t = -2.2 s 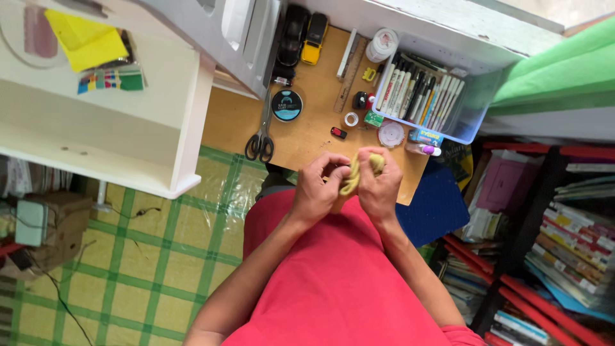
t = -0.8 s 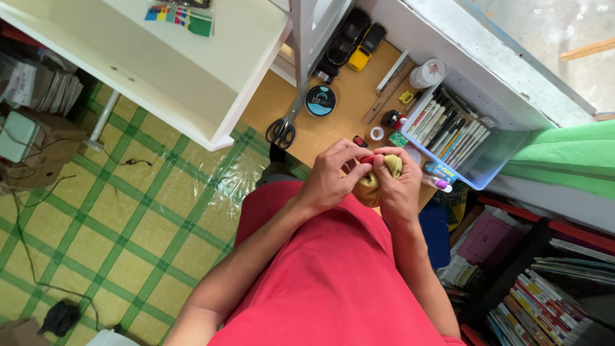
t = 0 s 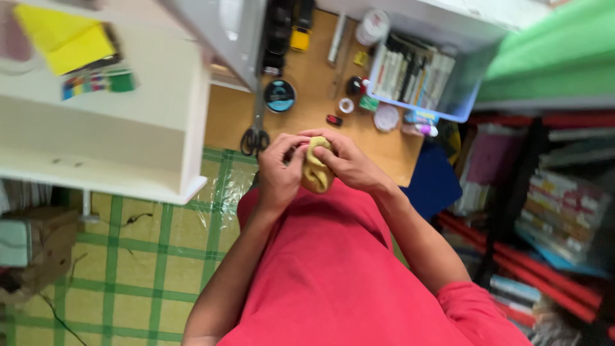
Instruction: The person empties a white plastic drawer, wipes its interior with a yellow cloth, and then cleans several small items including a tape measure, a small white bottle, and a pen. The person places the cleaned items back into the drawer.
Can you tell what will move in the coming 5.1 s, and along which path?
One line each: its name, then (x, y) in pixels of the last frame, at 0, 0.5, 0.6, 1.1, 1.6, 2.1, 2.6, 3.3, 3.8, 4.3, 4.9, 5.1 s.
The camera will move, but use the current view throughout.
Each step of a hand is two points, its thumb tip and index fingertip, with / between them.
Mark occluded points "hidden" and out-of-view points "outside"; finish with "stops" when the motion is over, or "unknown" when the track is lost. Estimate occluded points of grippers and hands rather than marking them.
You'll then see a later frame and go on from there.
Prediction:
yellow cloth: (317, 165) (301, 150) (296, 153) (374, 100) (557, 44) (375, 141) (295, 126) (313, 168) (359, 183) (374, 183) (382, 183) (376, 178)
red and black flash drive: hidden hidden hidden hidden hidden hidden hidden hidden (323, 135) (331, 128) (331, 126) (334, 122)
left hand: (306, 145)/(307, 140) (426, 302)/(416, 273) (463, 337)/(447, 310) outside outside (354, 233)/(361, 217) (280, 135)/(282, 133) (298, 157)/(302, 151) (324, 133)/(324, 132) (329, 130)/(329, 123) (332, 127)/(327, 110) (334, 128)/(331, 119)
right hand: (314, 149)/(302, 137) (303, 150)/(310, 147) (296, 153)/(306, 152) (371, 88)/(361, 87) (578, 10)/(562, 12) (407, 98)/(386, 111) (294, 161)/(287, 136) (316, 167)/(314, 156) (371, 166)/(369, 181) (374, 173)/(377, 181) (380, 172)/(383, 179) (373, 168)/(375, 176)

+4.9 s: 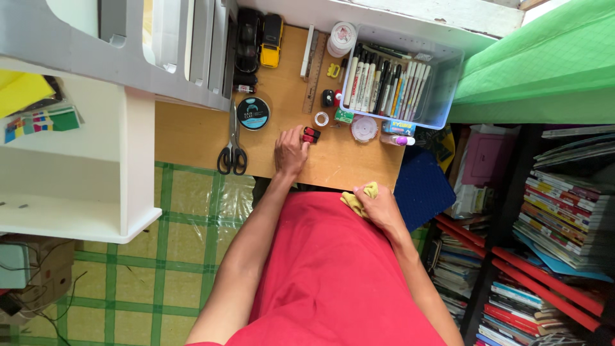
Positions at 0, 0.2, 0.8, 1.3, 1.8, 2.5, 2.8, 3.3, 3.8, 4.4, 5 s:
yellow cloth: (357, 199) (351, 195) (200, 203) (94, 137) (53, 190) (71, 144) (60, 168) (115, 242) (290, 224) (351, 225) (332, 207)
bunch of yellow sticky notes and colored tabs: (29, 100) (29, 100) (29, 100) (29, 100) outside (25, 78) (29, 103) (188, 183) (295, 202) (286, 168) (282, 153)
left hand: (308, 142)/(302, 124) (307, 145)/(304, 135) (151, 281)/(125, 286) outside outside outside outside outside/(76, 345) (291, 212)/(295, 194) (281, 165)/(281, 159) (273, 153)/(262, 141)
right hand: (355, 188)/(359, 195) (346, 185)/(350, 192) (188, 199)/(191, 195) (22, 149)/(9, 132) outside (18, 123)/outside (15, 157)/outside (103, 243)/(110, 151) (281, 225)/(303, 185) (348, 194)/(353, 197) (314, 178)/(318, 174)

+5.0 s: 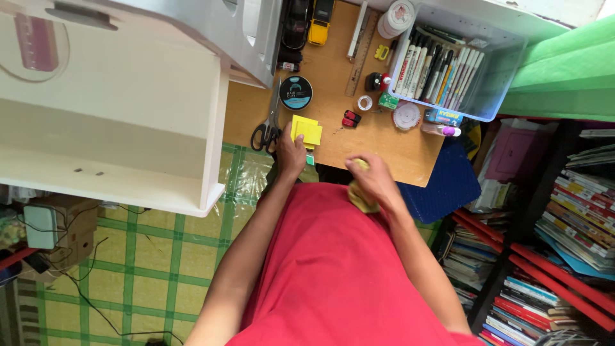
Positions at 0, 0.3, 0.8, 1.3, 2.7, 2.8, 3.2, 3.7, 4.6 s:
yellow cloth: (361, 192) (331, 172) (325, 167) (316, 154) (251, 206) (231, 208) (254, 220) (353, 209) (440, 198)
small bottle of purple liquid: (37, 40) (37, 40) (37, 40) (37, 40) (14, 130) (94, 173) (287, 216) (325, 190) (414, 185)
left hand: (300, 134)/(289, 122) (298, 133)/(292, 120) (301, 137)/(288, 123) (273, 304)/(282, 250) outside (11, 218)/outside (256, 270)/(245, 270) (340, 211)/(340, 198) (425, 189)/(424, 184)
right hand: (346, 161)/(348, 158) (318, 145)/(314, 137) (315, 141)/(311, 135) (313, 161)/(308, 139) (275, 225)/(273, 165) (251, 242)/(259, 161) (286, 237)/(268, 202) (341, 217)/(336, 202) (423, 205)/(432, 185)

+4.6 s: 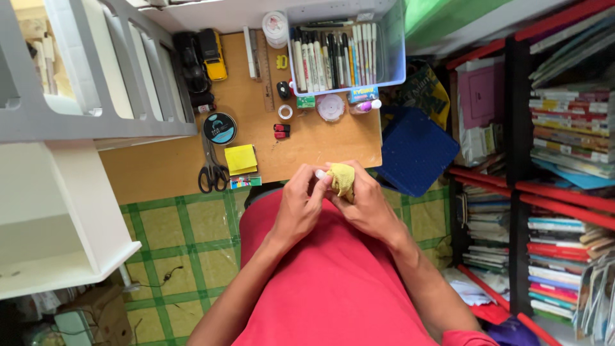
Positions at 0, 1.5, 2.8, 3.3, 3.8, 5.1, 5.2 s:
yellow cloth: (341, 180) (386, 126) (272, 166) (243, 177) (165, 257) (317, 188) (326, 190)
small bottle of purple liquid: (322, 176) (370, 117) (374, 114) stops
thin white plastic ring: hidden hidden outside outside (152, 273) hidden hidden
left hand: (326, 177)/(326, 172) (334, 180)/(331, 172) (0, 190)/outside outside (66, 345)/outside (278, 196)/(275, 160) (307, 202)/(311, 171)
right hand: (328, 193)/(328, 171) (368, 122)/(381, 121) (259, 166)/(263, 172) (231, 176)/(233, 180) (144, 310)/(171, 239) (322, 207)/(307, 186) (327, 205)/(315, 187)

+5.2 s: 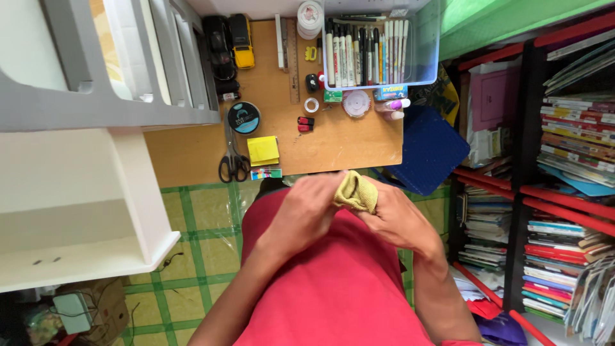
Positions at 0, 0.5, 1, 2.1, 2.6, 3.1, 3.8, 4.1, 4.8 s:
yellow cloth: (356, 192) (375, 160) (376, 143) (300, 161) (306, 162) (313, 158) (331, 149) (340, 148) (359, 124)
thin white plastic ring: hidden (344, 180) (331, 154) (325, 151) stops
small slim metal tool: hidden hidden hidden hidden hidden hidden (94, 252) (291, 151) hidden
left hand: (337, 204)/(346, 175) (324, 163)/(323, 162) (331, 162)/(318, 150) (85, 154)/(110, 124) (100, 137)/(117, 127) (99, 131)/(101, 132) (94, 269)/(90, 276) (289, 161)/(287, 163) (354, 145)/(354, 146)
right hand: (356, 208)/(344, 189) (371, 171)/(367, 170) (371, 148)/(375, 140) (294, 171)/(301, 161) (298, 174)/(306, 165) (307, 169)/(313, 159) (329, 160)/(331, 151) (340, 160)/(343, 150) (363, 118)/(351, 138)

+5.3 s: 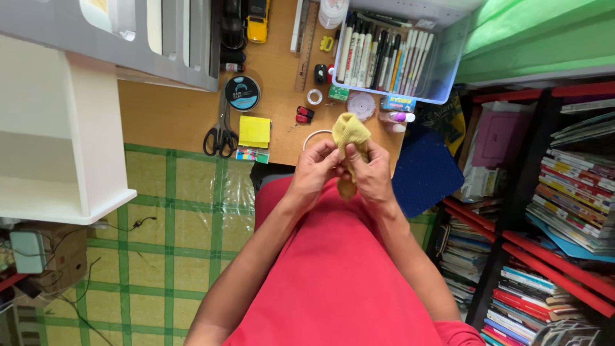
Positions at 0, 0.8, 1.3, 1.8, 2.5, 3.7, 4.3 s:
yellow cloth: (351, 139) (348, 140) (382, 136) (399, 159) (294, 149) outside (88, 20)
small slim metal tool: hidden hidden (306, 108) (308, 68) hidden hidden hidden
left hand: (338, 152)/(344, 152) (332, 155)/(342, 158) (308, 103)/(309, 104) (310, 79)/(308, 65) (193, 173)/(203, 171) outside outside
right hand: (348, 146)/(343, 144) (336, 151)/(337, 136) (377, 131)/(379, 121) (397, 151)/(399, 144) (290, 138)/(288, 136) outside (114, 60)/(118, 48)

